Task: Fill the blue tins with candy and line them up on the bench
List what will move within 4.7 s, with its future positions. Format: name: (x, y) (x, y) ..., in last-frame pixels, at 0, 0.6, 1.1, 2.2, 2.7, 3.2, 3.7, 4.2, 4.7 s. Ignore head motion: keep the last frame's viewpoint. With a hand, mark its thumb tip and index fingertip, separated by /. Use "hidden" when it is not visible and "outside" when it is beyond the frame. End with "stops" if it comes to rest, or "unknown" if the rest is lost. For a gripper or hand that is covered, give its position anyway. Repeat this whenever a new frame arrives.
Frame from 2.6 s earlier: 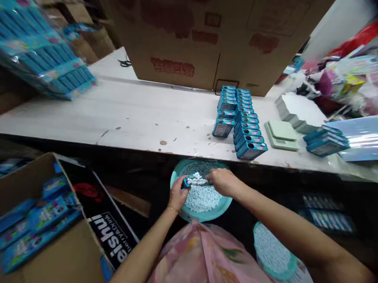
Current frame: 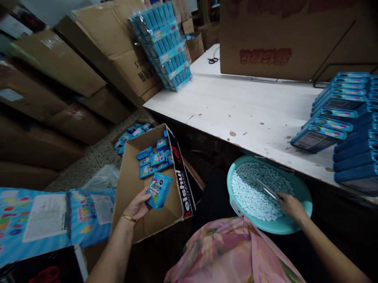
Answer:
metal scoop: (269, 190) (272, 185) (262, 188) (265, 189) (281, 187) (284, 182) (254, 196) (270, 188) (273, 183)
blue candy tin: (158, 190) (232, 184) (246, 218) (238, 176) (252, 181) (248, 176) (239, 173) (243, 172) (250, 179)
left hand: (152, 194)/(157, 184) (228, 177)/(234, 177) (247, 219)/(255, 207) (241, 180)/(237, 172) (254, 187)/(256, 177) (248, 181)/(247, 171) (242, 179)/(237, 170) (243, 178)/(240, 169) (248, 184)/(252, 175)
right hand: (279, 198)/(272, 193) (285, 196)/(278, 195) (274, 198)/(269, 196) (280, 200)/(272, 197) (304, 194)/(292, 193) (312, 194)/(297, 190) (260, 202)/(253, 199) (287, 198)/(276, 191) (290, 189)/(284, 192)

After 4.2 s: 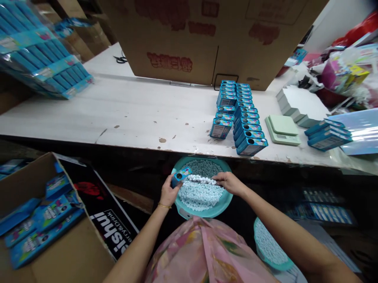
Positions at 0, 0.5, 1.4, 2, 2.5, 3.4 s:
metal scoop: (204, 181) (201, 177) (201, 194) (199, 182) (202, 181) hidden
blue candy tin: (181, 176) (188, 180) (178, 179) (188, 184) (182, 182) (184, 185)
left hand: (182, 183)/(177, 174) (188, 186)/(189, 176) (181, 184)/(176, 178) (188, 188)/(190, 178) (182, 186)/(178, 178) (185, 189)/(186, 179)
right hand: (216, 183)/(208, 181) (212, 177)/(210, 180) (213, 194)/(206, 192) (207, 181)/(207, 184) (214, 182)/(209, 181) unknown

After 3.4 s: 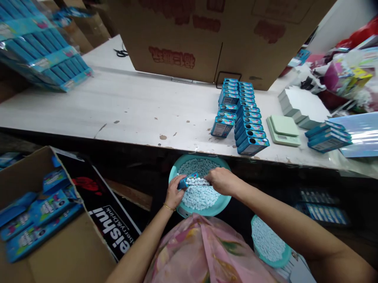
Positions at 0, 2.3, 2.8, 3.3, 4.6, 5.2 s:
metal scoop: hidden hidden hidden (201, 190) (193, 174) (207, 174)
blue candy tin: hidden hidden hidden (41, 235) (194, 195) (187, 201)
left hand: (185, 186)/(186, 176) (16, 196)/(1, 199) unknown

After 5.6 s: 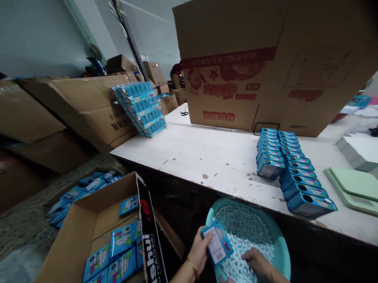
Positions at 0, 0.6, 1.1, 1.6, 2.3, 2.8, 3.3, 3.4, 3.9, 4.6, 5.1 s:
metal scoop: (241, 260) (251, 231) (252, 228) (241, 253) (248, 235) (252, 233) (254, 232) (255, 229) (246, 256) (244, 232) (261, 228)
blue candy tin: (217, 241) (232, 227) (231, 225) (217, 218) (231, 227) (231, 226) (232, 228) (229, 224) (224, 220) (232, 231) (228, 224)
left hand: (212, 232)/(211, 229) (233, 232)/(234, 220) (231, 230)/(231, 219) (220, 223)/(214, 212) (227, 233)/(230, 220) (232, 233)/(233, 220) (232, 233)/(233, 221) (229, 230)/(228, 218) (227, 226)/(222, 215) (232, 236)/(234, 224) (230, 231)/(227, 220)
right hand: (250, 263)/(252, 268) (271, 237)/(261, 239) (270, 232)/(264, 233) (252, 260)/(243, 258) (266, 236)/(257, 238) (270, 237)/(258, 234) (270, 234)/(265, 236) (273, 237)/(265, 236) (256, 261)/(246, 257) (257, 235)/(254, 237) (279, 239)/(266, 232)

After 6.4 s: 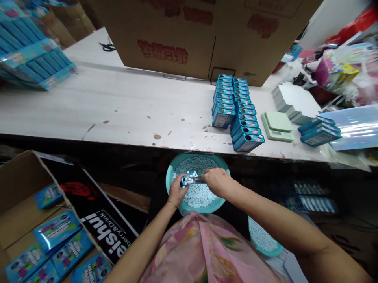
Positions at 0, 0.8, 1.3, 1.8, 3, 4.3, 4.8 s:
metal scoop: (199, 180) (208, 179) (213, 175) (200, 191) (217, 179) (190, 181) (193, 185)
blue candy tin: (188, 180) (190, 180) (192, 181) (185, 177) (224, 124) stops
blue candy tin: (92, 270) (92, 270) (92, 270) (92, 270) hidden (104, 247) (197, 183)
left hand: (188, 184)/(187, 175) (193, 184)/(191, 175) (188, 186)/(191, 177) (182, 183)/(182, 173) (216, 128)/(213, 112) (96, 233)/(107, 219) (203, 191)/(195, 179)
right hand: (209, 180)/(206, 183) (220, 181)/(211, 177) (226, 178)/(218, 173) (211, 191)/(203, 193) (231, 184)/(222, 183) (199, 189)/(195, 184) unknown

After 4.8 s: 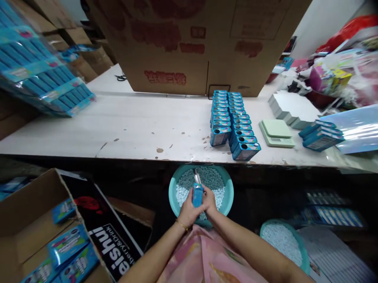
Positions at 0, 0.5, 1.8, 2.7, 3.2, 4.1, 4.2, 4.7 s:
metal scoop: (195, 197) (198, 200) (208, 186) (202, 189) (197, 189) (203, 204) (202, 201) (195, 192)
blue candy tin: (198, 195) (174, 194) (185, 188) (186, 188) (190, 189) (181, 186) (181, 186) (187, 193)
left hand: (203, 203)/(196, 190) (173, 192)/(172, 189) (183, 194)/(183, 185) (184, 193)/(184, 184) (186, 196)/(190, 185) (181, 193)/(178, 186) (181, 193)/(178, 186) (184, 201)/(188, 189)

